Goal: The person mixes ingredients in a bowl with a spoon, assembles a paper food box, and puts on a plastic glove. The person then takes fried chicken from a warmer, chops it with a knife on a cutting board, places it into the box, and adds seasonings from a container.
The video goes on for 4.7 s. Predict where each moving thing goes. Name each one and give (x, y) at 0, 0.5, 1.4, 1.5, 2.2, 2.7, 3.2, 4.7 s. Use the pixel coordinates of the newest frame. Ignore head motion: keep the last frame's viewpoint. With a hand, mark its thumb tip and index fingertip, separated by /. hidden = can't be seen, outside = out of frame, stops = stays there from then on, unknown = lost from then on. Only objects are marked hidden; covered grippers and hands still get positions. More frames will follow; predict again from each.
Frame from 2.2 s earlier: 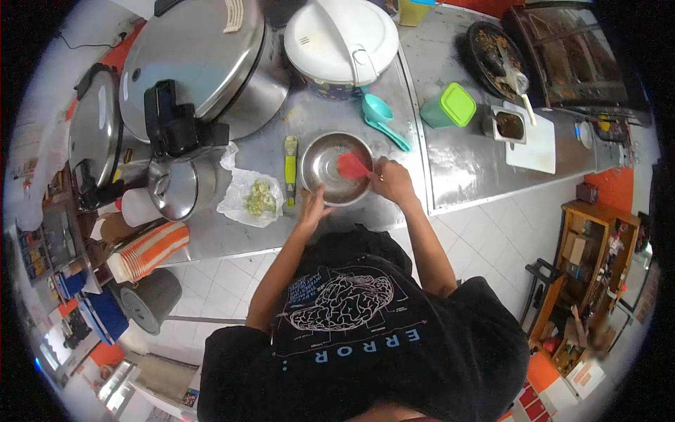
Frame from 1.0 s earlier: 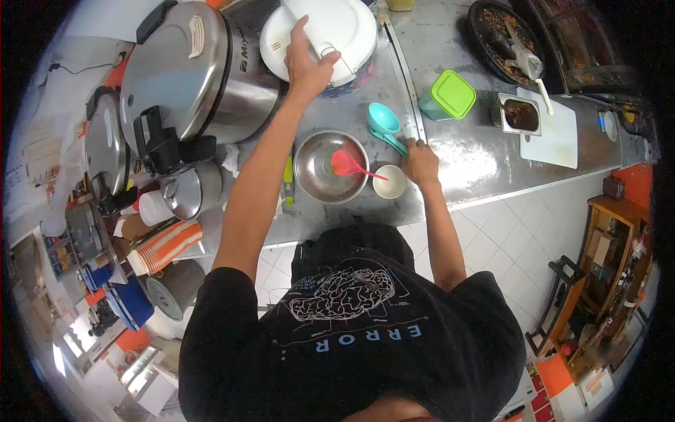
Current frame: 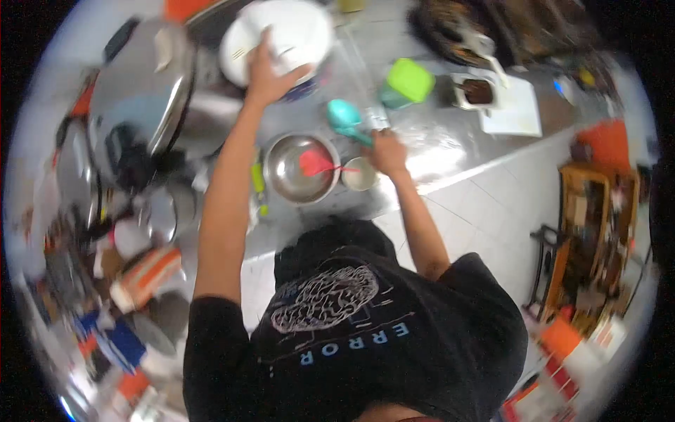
left hand: (309, 69)/(270, 29) (294, 55)/(260, 27) (286, 182)/(277, 172) (278, 235)/(272, 226) (308, 301)/(313, 300) (288, 320)/(291, 317) (234, 321)/(236, 318) (104, 280)/(100, 265)
right hand: (366, 150)/(374, 135) (397, 205)/(401, 203) (372, 218)/(382, 222) (358, 217)/(369, 221) (285, 259)/(289, 248) (228, 308)/(229, 295) (195, 317)/(196, 308) (102, 254)/(102, 252)

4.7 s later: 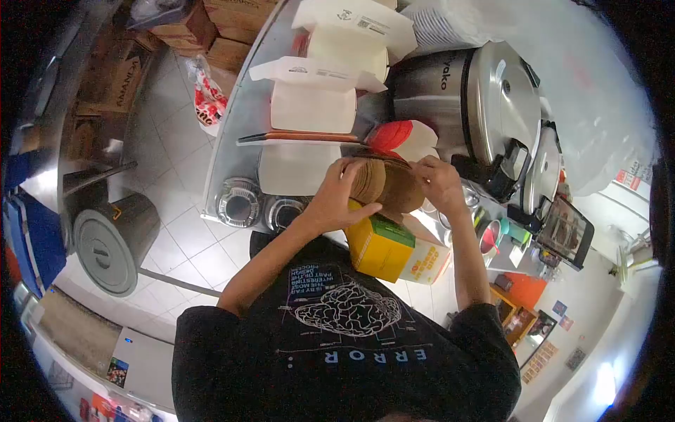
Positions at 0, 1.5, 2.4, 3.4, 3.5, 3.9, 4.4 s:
left hand: (376, 205)/(364, 165) (312, 190)/(303, 175) (309, 193)/(300, 182) (364, 205)/(369, 146) (365, 205)/(369, 145) (364, 211)/(368, 149) (362, 212)/(350, 154)
right hand: (417, 176)/(414, 169) (380, 186)/(378, 192) (385, 185)/(380, 189) (384, 188)/(388, 191) (386, 187)/(389, 190) (396, 188)/(399, 185) (414, 192)/(415, 186)

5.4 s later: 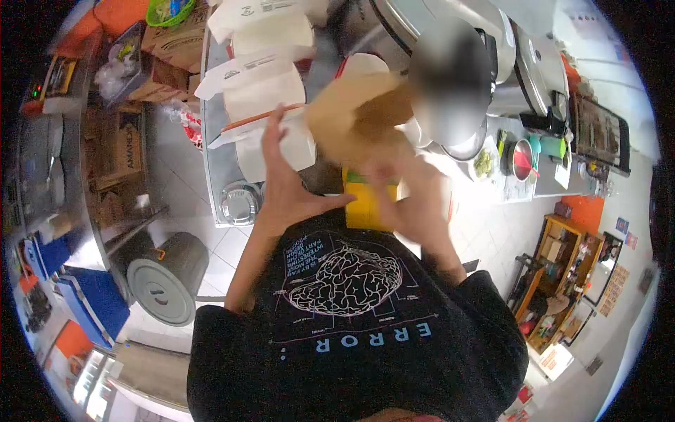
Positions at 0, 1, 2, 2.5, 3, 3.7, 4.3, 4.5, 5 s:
brown paper food box: (359, 119) (385, 193) (517, 197) (510, 181) (516, 203) (487, 260) (517, 218) (537, 207) (551, 178)
stack of yellow and orange cartons: (385, 198) hidden (389, 198) (387, 196) (398, 198) (388, 184) stops
left hand: (350, 192)/(293, 119) (372, 235)/(327, 162) (366, 222)/(341, 176) (304, 201)/(293, 176) (357, 203)/(345, 182) (468, 278)/(487, 242) (501, 223)/(509, 197) (504, 208)/(503, 187) (508, 206)/(500, 199)
right hand: (368, 175)/(367, 155) (418, 182)/(420, 157) (512, 176)/(497, 154) (501, 174)/(489, 151) (508, 220)/(505, 210) (481, 264)/(476, 260) (515, 229)/(513, 221) (533, 219)/(531, 215) (549, 183)/(545, 186)

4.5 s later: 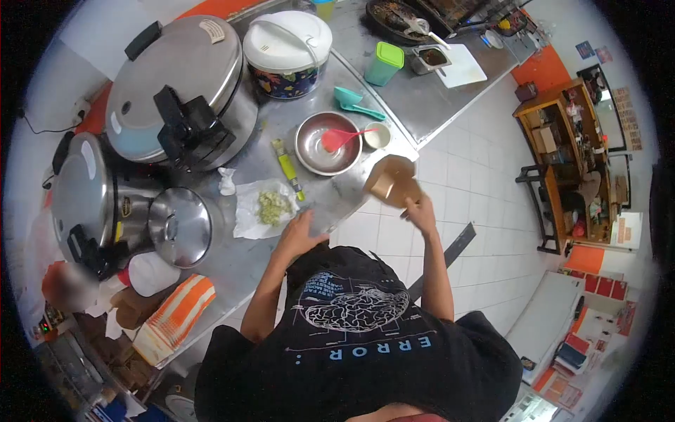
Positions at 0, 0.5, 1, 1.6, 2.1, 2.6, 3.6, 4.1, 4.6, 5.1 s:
brown paper food box: (392, 181) (418, 102) (416, 97) (418, 90) stops
clear plastic glove: (418, 25) (418, 25) (418, 25) (418, 25) (418, 25) (421, 21) (427, 14) (474, 36) (480, 37) (491, 40)
left hand: (326, 237)/(311, 210) (345, 220)/(334, 218) (334, 177)/(322, 184) (340, 181)/(335, 184) (315, 169)/(310, 172) (315, 171)/(312, 174) (470, 65)/(469, 69) (477, 50)/(478, 44) (486, 48)/(488, 46) (498, 52)/(499, 49)
right hand: (407, 198)/(407, 190) (425, 111)/(427, 116) (426, 103)/(425, 105) (413, 127)/(419, 129) (401, 174)/(401, 171) (414, 160)/(415, 161) (429, 21)/(429, 24) (479, 42)/(471, 38) (482, 49)/(478, 43) (496, 41)/(480, 36)

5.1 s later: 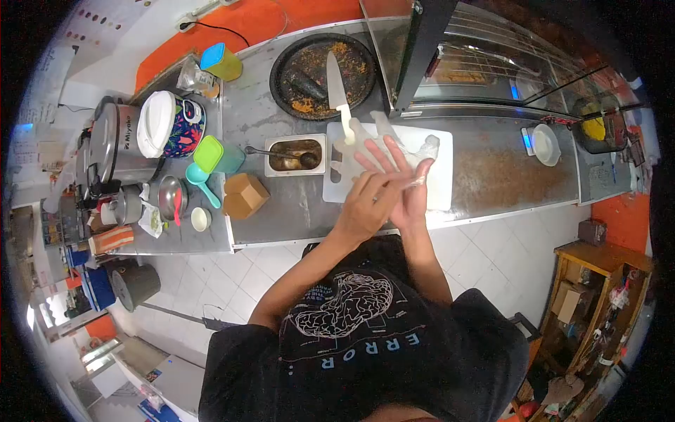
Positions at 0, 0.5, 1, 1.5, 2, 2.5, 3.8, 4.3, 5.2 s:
clear plastic glove: (385, 158) (379, 186) hidden hidden hidden hidden hidden hidden hidden
white-handled kitchen knife: (337, 93) (337, 93) (337, 93) (337, 93) (337, 93) (337, 93) (337, 93) (337, 93) (407, 204)
white cutting board: (389, 166) (389, 166) (389, 166) (389, 166) (389, 166) (389, 166) (387, 166) (391, 179) (392, 184)
glass food warmer door: (424, 51) (424, 51) (418, 52) (401, 86) stops
fried chicken piece: hidden hidden hidden hidden hidden hidden (403, 173) (410, 196) (410, 196)
left hand: (393, 192)/(394, 186) (377, 214)/(375, 212) (375, 213)/(372, 206) (365, 232)/(359, 239) (347, 281)/(347, 286) (347, 276)/(349, 282) (330, 196)/(326, 200) (339, 199)/(327, 205) (402, 153)/(392, 161)
right hand: (434, 159)/(388, 138) (416, 154)/(385, 143) (426, 86)/(429, 79) (494, 75)/(493, 85) (529, 75)/(529, 73) (513, 40)/(514, 32) (412, 170)/(415, 166) (403, 173)/(415, 176) (414, 221)/(424, 230)

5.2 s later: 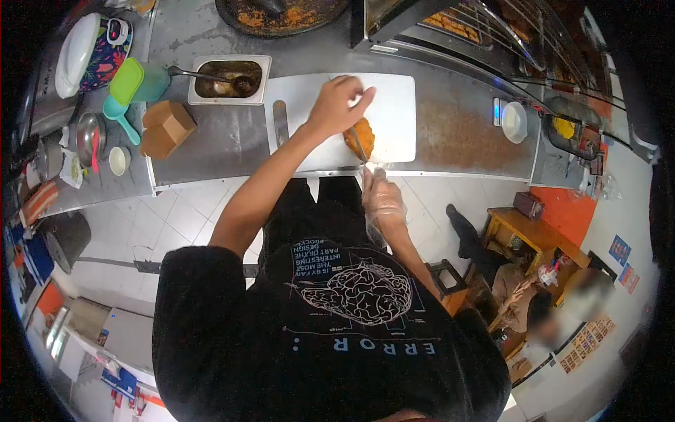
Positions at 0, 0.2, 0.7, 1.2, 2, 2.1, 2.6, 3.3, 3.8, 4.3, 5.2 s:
white-handled kitchen knife: (360, 148) (363, 143) (361, 142) (363, 138) (378, 138) (373, 138) (375, 132) (342, 102) (358, 128) (384, 126) (380, 129)
left hand: (370, 92)/(354, 98) (388, 89)/(371, 94) (381, 82)/(364, 99) (380, 78)/(365, 93) (396, 83)/(381, 99) (394, 84)/(379, 98) (396, 83)/(382, 93) (260, 195)/(262, 213) (311, 192)/(304, 214) (412, 86)/(395, 91) (402, 85)/(384, 96)
right hand: (367, 170)/(376, 181) (370, 173)/(380, 181) (363, 167)/(372, 174) (366, 161)/(376, 168) (381, 163)/(389, 173) (374, 160)/(382, 171) (377, 152)/(383, 157) (358, 142)/(369, 120) (396, 161)/(404, 148) (387, 149)/(391, 157) (380, 148)/(388, 155)

